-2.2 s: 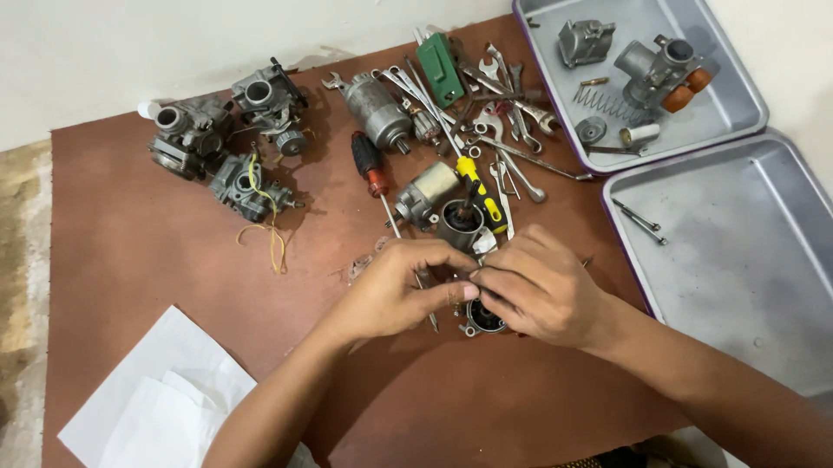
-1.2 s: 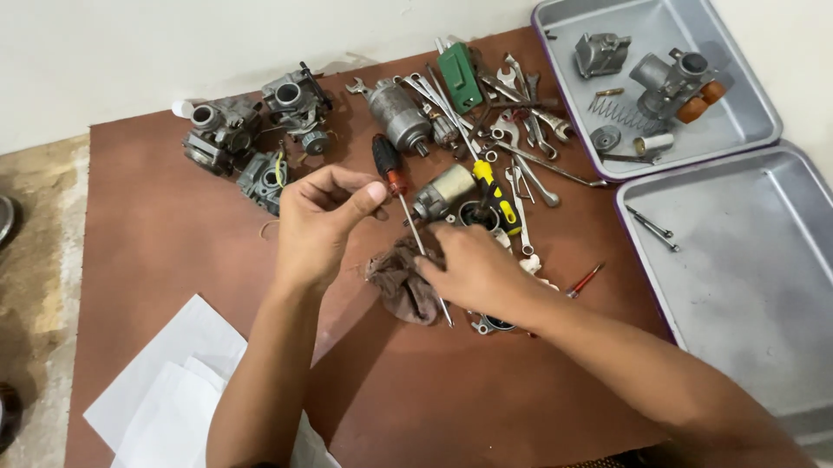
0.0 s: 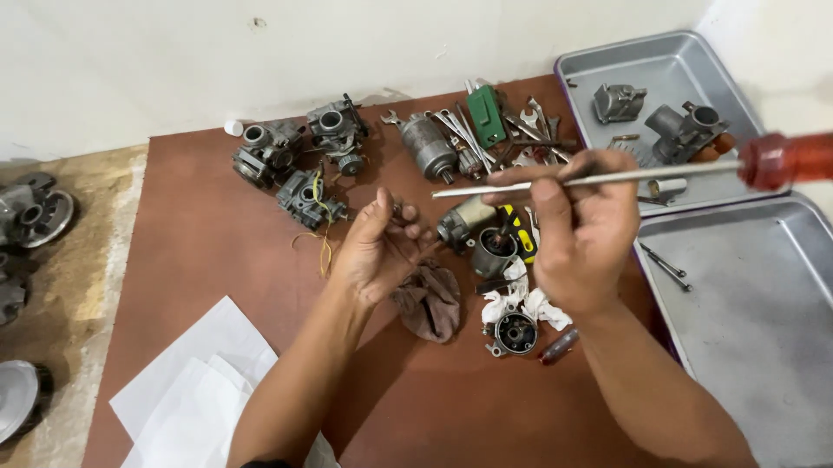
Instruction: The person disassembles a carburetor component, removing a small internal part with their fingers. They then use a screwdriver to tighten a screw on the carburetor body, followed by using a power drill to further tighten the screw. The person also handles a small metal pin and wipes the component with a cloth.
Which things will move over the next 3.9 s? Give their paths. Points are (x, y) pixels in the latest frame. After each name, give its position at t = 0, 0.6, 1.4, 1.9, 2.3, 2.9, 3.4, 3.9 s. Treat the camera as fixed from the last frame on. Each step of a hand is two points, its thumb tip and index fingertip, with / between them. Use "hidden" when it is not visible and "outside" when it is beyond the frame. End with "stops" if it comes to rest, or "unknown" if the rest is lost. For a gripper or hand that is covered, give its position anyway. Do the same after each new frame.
large screwdriver with red and black handle: (729, 165) (665, 200) (672, 196) (684, 183) (768, 194) (817, 243) (794, 347) (760, 366)
tiny metal screw: (396, 208) (412, 214) (419, 209) (436, 199) (484, 193) (544, 214) (566, 321) (531, 339)
left hand: (379, 191)/(390, 211) (399, 199)/(410, 218) (392, 189)/(414, 211) (376, 181)/(428, 207) (448, 211)/(449, 203) (494, 283)/(491, 252) (486, 375)/(517, 305) (493, 378)/(517, 312)
right hand: (537, 185)/(567, 174) (487, 217)/(520, 202) (497, 196)/(524, 195) (533, 185)/(555, 185) (592, 174)/(622, 175) (676, 226)/(715, 220) (675, 331)/(713, 331) (605, 347)/(633, 345)

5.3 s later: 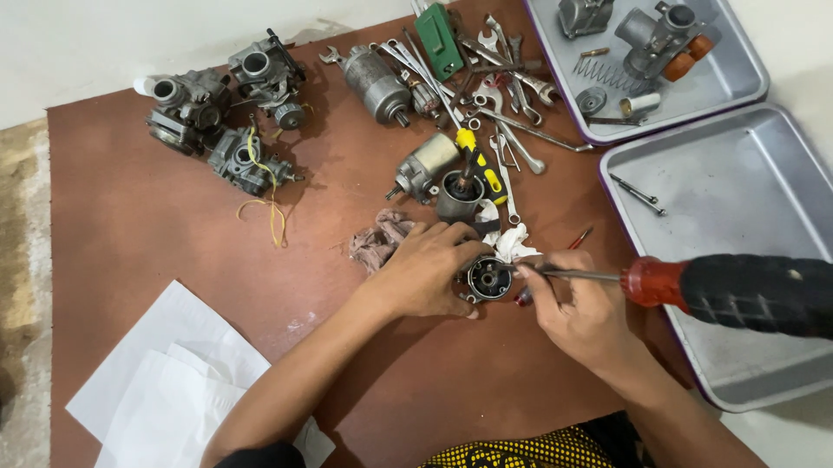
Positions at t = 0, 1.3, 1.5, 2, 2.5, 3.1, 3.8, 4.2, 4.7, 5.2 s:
large screwdriver with red and black handle: (644, 281) (534, 224) (543, 232) (532, 243) (548, 236) (547, 241) (526, 248) (534, 245) (552, 247) (541, 232)
left hand: (469, 319)/(488, 252) (470, 315)/(482, 253) (470, 314)/(483, 251) (469, 315)/(486, 251) (474, 319)/(493, 250) (471, 315)/(486, 250) (472, 316)/(484, 252) (474, 314)/(486, 253) (475, 318)/(486, 250) (504, 275)/(493, 254)
right hand: (523, 265)/(540, 266) (495, 255)/(500, 239) (496, 254)/(497, 241) (494, 256)/(503, 248) (485, 255)/(491, 248) (498, 257)/(509, 250) (482, 265)/(495, 257) (503, 276)/(513, 239) (499, 265)/(515, 260) (498, 249)/(499, 241)

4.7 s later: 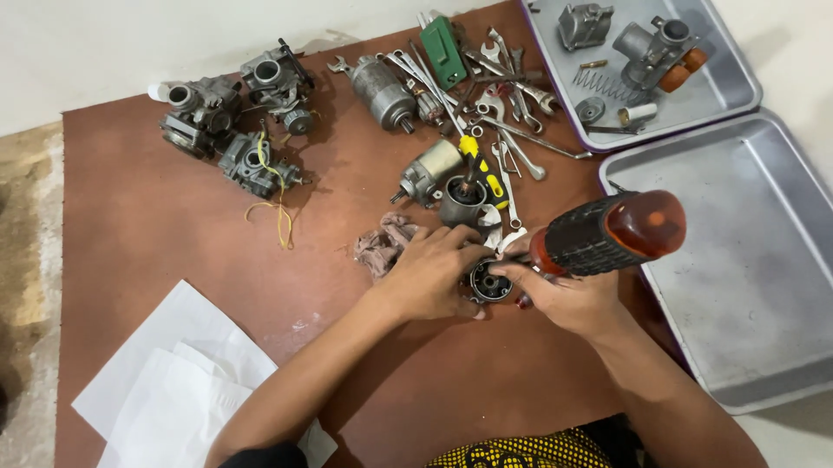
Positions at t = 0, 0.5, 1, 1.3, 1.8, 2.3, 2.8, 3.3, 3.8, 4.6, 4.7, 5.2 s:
large screwdriver with red and black handle: (552, 250) (540, 233) (522, 225) (525, 235) (526, 228) (531, 245) (533, 251) (526, 250) (534, 239) (543, 242) (531, 253) (537, 246)
left hand: (477, 321)/(488, 254) (505, 277)/(495, 256) (498, 267)/(498, 253) (499, 268)/(499, 256) (487, 312)/(491, 256) (487, 315)/(490, 260) (487, 318)/(490, 260) (488, 316)/(489, 260) (488, 315)/(490, 263) (493, 312)/(487, 258) stops
right hand: (500, 267)/(516, 262) (499, 250)/(500, 243) (544, 266)/(624, 116) (547, 241)/(565, 160) (582, 205)/(567, 141) (580, 247)/(579, 202) (548, 294)/(593, 232) (546, 280)/(570, 206) (530, 262)/(574, 197) (542, 270)/(597, 214) (576, 270)/(575, 220) (580, 259)/(576, 205)

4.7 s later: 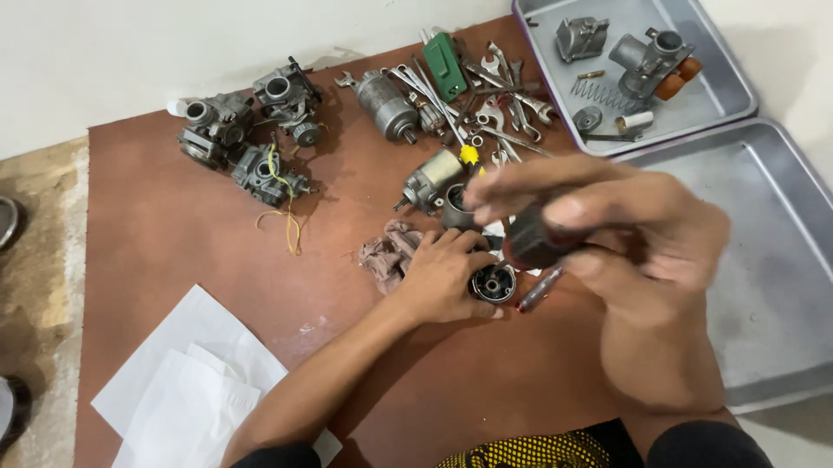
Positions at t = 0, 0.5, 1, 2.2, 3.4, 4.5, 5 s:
large screwdriver with red and black handle: (525, 247) (529, 240) (529, 246) (523, 242) (513, 210) (501, 182) (496, 198)
right hand: (568, 263)/(564, 214) (572, 254)/(565, 201) (567, 268)/(567, 204) (557, 173)/(533, 206) (508, 154)/(488, 134) (507, 87)/(470, 73) (511, 122)/(482, 98)

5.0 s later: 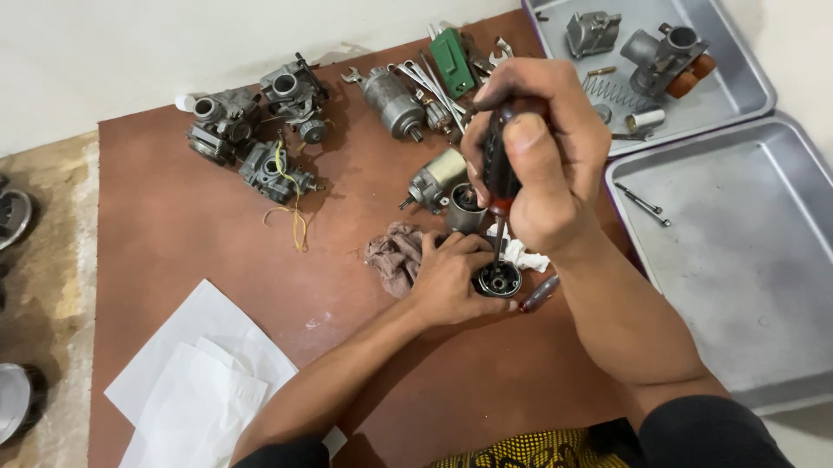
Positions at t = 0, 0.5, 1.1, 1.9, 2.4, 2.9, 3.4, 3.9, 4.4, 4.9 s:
large screwdriver with red and black handle: (501, 202) (517, 202) (562, 93) (513, 141) stops
round metal motor end cap: (498, 279) (499, 279) (494, 282) (499, 288) (501, 287) (502, 286) (502, 292) stops
small dark metal insert: hidden hidden hidden (623, 184) (623, 184) (630, 182) (635, 209) (559, 286) (513, 292) hidden
right hand: (516, 124)/(486, 97) (528, 132)/(508, 82) (550, 41)/outside (495, 124)/(508, 77) (631, 152)/(622, 147) (640, 192)/(635, 184) (625, 215)/(624, 198) (562, 301)/(554, 290) (508, 308)/(529, 295) (561, 259)/(563, 256)

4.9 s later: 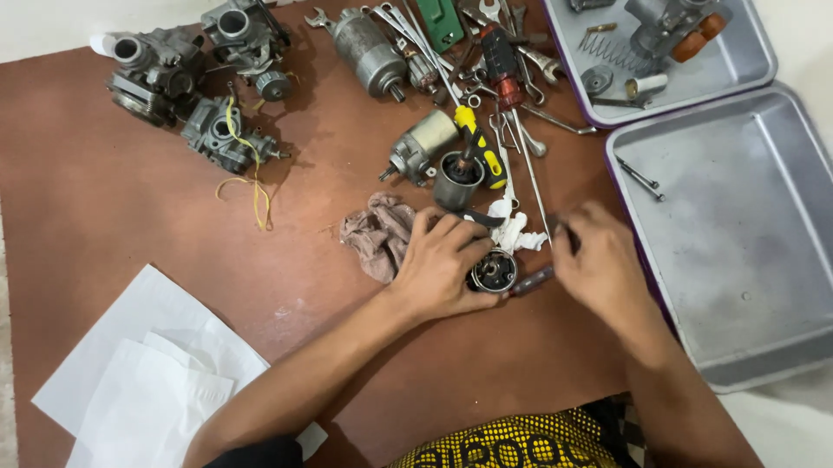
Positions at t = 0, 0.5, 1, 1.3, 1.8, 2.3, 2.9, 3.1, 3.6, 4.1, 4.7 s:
large screwdriver with red and black handle: (512, 103) (512, 103) (508, 94) (517, 100) (599, 76) (669, 155) (608, 168) (614, 167) (612, 166) (608, 176) (587, 177)
right hand: (554, 231)/(555, 227) (552, 211)/(560, 198) (510, 82)/(530, 76) (508, 88)/(520, 81) (607, 35)/(597, 27) (750, 117)/(730, 79) (653, 136)/(672, 58) (661, 137)/(686, 56) (619, 149)/(675, 72) (621, 164)/(679, 81) (589, 174)/(626, 102)

